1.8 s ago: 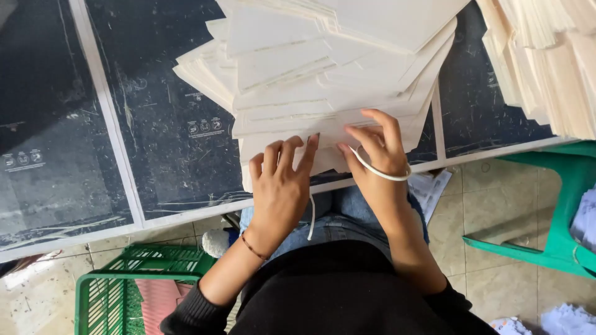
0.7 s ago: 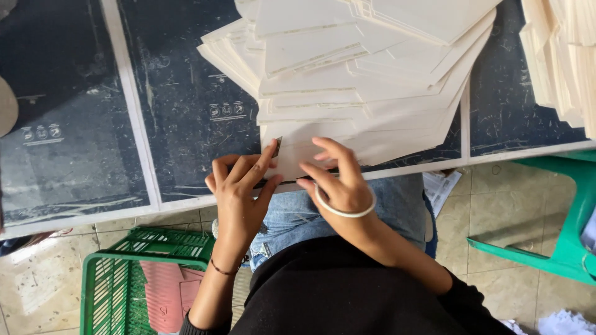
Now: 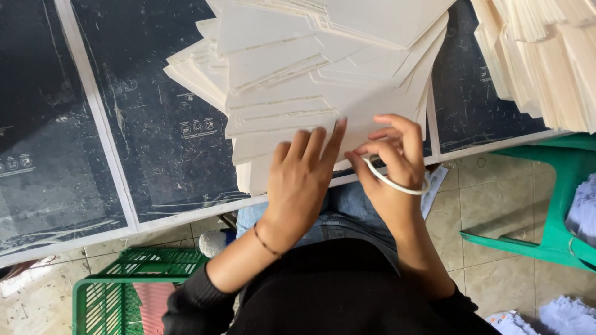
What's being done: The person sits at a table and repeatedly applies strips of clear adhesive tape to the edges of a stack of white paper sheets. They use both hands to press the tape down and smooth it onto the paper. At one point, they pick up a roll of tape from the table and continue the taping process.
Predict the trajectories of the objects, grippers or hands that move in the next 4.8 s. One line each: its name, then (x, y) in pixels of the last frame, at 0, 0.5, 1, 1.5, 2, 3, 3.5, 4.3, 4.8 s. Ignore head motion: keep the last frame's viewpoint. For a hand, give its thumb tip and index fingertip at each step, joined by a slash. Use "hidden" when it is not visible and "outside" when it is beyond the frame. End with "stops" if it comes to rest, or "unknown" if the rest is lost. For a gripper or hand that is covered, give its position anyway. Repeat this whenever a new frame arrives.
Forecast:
thin white tape roll: (398, 178) (372, 161) (359, 184) (301, 198) (374, 172) (372, 164) (343, 189) (379, 171) (393, 171)
left hand: (325, 159)/(343, 121) (289, 159)/(310, 134) (273, 168)/(297, 137) (246, 185)/(225, 144) (254, 183)/(250, 147) (296, 168)/(318, 142) (238, 166)/(250, 125) (252, 185)/(238, 148) (335, 168)/(346, 125)
right hand: (348, 148)/(360, 152) (335, 138)/(340, 137) (316, 162)/(316, 156) (258, 187)/(256, 184) (331, 158)/(340, 160) (336, 141)/(339, 140) (301, 174)/(300, 170) (337, 152)/(345, 154) (341, 148)/(359, 151)

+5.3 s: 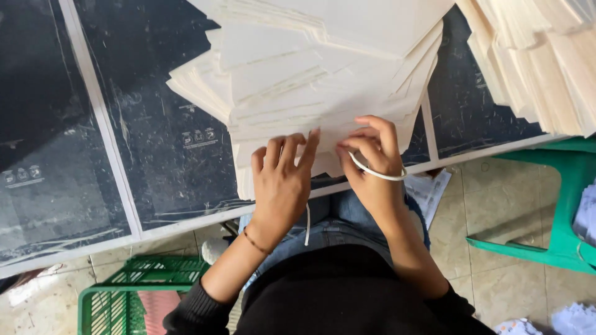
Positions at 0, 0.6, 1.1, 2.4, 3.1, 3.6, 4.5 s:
thin white tape roll: (377, 167) (347, 193) (311, 210) (370, 168) (323, 189) (293, 193) (376, 176)
left hand: (296, 155)/(317, 131) (246, 181)/(266, 136) (255, 193)/(245, 158) (287, 139)/(313, 114) (236, 175)/(226, 134) (238, 178)/(218, 147) (296, 142)/(318, 109)
right hand: (339, 146)/(345, 147) (305, 177)/(305, 172) (269, 192)/(269, 189) (336, 144)/(340, 147) (281, 177)/(280, 172) (249, 184)/(246, 178) (334, 144)/(345, 151)

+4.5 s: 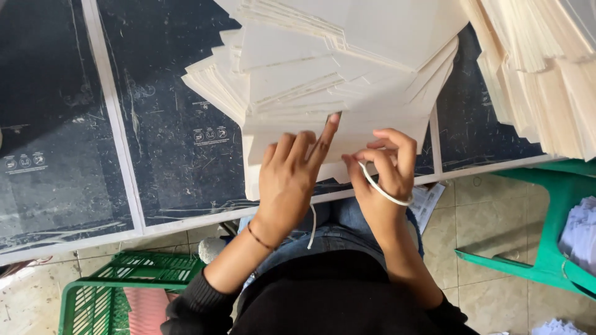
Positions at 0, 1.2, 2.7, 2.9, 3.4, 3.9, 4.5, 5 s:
thin white tape roll: (386, 186) (307, 204) (378, 180) (372, 197) (305, 201) (374, 187) (407, 188) (380, 178)
left hand: (308, 148)/(335, 117) (247, 193)/(241, 156) (300, 168)/(323, 148) (314, 173)/(334, 149) (249, 190)/(242, 149) (254, 193)/(241, 152) (324, 140)/(355, 109) (306, 181)/(325, 155)
right hand: (346, 152)/(357, 160) (263, 193)/(266, 190) (343, 154)/(347, 155) (338, 166)/(339, 167) (263, 194)/(261, 194) (333, 174)/(344, 174) (362, 152)/(369, 159) (343, 157)/(346, 158)

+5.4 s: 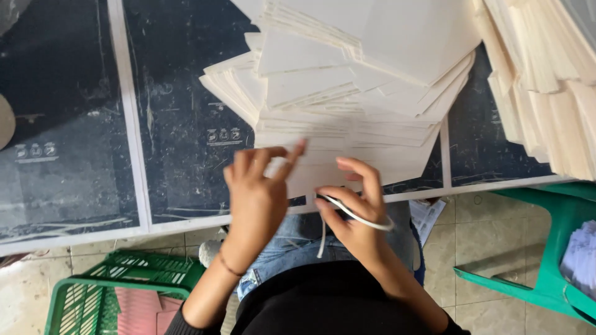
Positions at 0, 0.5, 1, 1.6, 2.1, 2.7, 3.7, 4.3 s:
thin white tape roll: (359, 213) (316, 215) (316, 210) (395, 193) (399, 198) (390, 185) (318, 222) (390, 195)
left hand: (276, 181)/(300, 149) (265, 199)/(258, 162) (258, 196)/(256, 163) (263, 195)/(260, 166) (344, 194)/(349, 154) (310, 178)/(332, 155) (266, 199)/(257, 165) (308, 189)/(314, 158)
right hand: (318, 196)/(320, 191) (278, 200)/(279, 200) (274, 202)/(275, 200) (355, 178)/(360, 181) (356, 175)/(363, 183) (358, 162)/(360, 163) (279, 202)/(279, 201) (349, 178)/(363, 181)

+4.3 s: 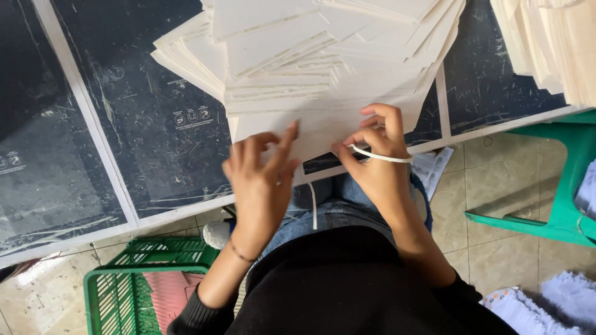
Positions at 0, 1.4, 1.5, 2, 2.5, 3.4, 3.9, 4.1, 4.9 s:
thin white tape roll: (382, 154) (320, 177) (307, 182) (311, 187) (377, 144) (376, 133) (316, 169) (295, 169) (379, 142)
left hand: (294, 160)/(293, 126) (241, 161)/(238, 119) (243, 172)/(235, 133) (248, 175)/(231, 138) (274, 164)/(272, 129) (293, 152)/(314, 126) (239, 159)/(236, 116) (239, 174)/(227, 135) (279, 164)/(264, 118)
right hand: (336, 142)/(351, 144) (279, 171)/(278, 167) (263, 178)/(264, 177) (265, 167)/(267, 155) (329, 140)/(346, 143) (336, 127)/(340, 126) (284, 172)/(283, 170) (261, 177)/(261, 176) (329, 142)/(346, 144)

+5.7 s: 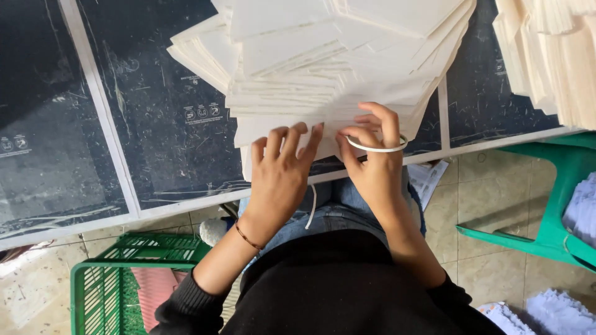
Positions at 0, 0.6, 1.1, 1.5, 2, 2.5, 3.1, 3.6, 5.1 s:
thin white tape roll: (376, 144) (308, 176) (325, 170) (368, 152) (356, 163) (357, 162) (362, 165) (361, 161) (363, 155)
white paper sheet: hidden (335, 142) (330, 138) (324, 133) (321, 137) (324, 132) (320, 136) (318, 135) (335, 126)
left hand: (295, 149)/(319, 128) (246, 165)/(239, 122) (252, 172)/(233, 130) (246, 169)/(227, 122) (266, 180)/(232, 131) (281, 178)/(249, 126) (263, 170)/(227, 126) (265, 177)/(235, 129) (311, 171)/(320, 118)
right hand: (340, 133)/(346, 134) (272, 177)/(271, 173) (281, 166)/(289, 166) (325, 151)/(336, 152) (318, 165)/(322, 163) (318, 162)/(319, 159) (324, 165)/(328, 162) (322, 159)/(328, 162) (324, 157)/(333, 153)

